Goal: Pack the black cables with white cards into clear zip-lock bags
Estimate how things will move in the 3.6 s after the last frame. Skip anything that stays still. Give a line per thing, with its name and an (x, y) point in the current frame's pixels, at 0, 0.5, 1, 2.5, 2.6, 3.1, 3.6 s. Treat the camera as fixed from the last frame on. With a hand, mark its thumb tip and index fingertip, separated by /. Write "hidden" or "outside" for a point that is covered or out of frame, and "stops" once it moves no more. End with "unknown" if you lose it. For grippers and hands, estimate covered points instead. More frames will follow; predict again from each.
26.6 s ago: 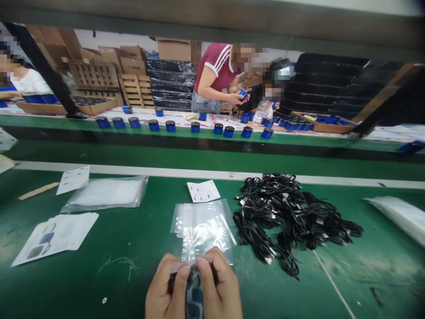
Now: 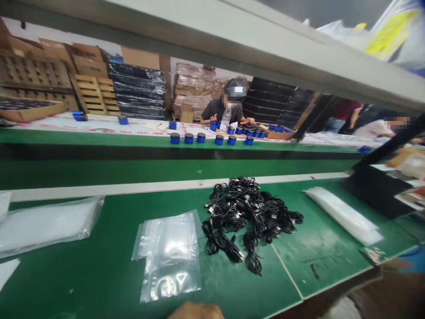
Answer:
stack of white cards: hidden (166, 314) (161, 305) (168, 207) stops
pile of clear zip-lock bags: (169, 254) (169, 254) (169, 254) (167, 276) (159, 275) (170, 264) (165, 266)

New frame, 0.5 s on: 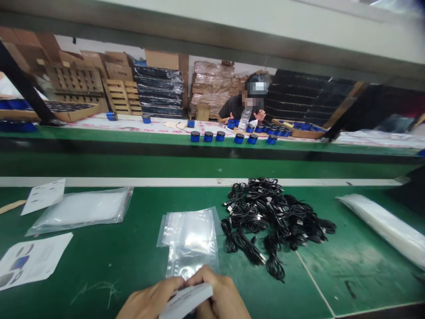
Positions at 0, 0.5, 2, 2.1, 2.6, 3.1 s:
stack of white cards: (187, 300) (183, 291) (189, 202) stops
pile of clear zip-lock bags: (191, 241) (191, 241) (189, 266) (183, 263) (192, 255) (187, 255)
right hand: (193, 293)/(185, 293) (190, 282)/(182, 285) (202, 215)/(196, 200) (194, 259)/(187, 242) (196, 290)/(184, 284) (181, 290)/(181, 258)

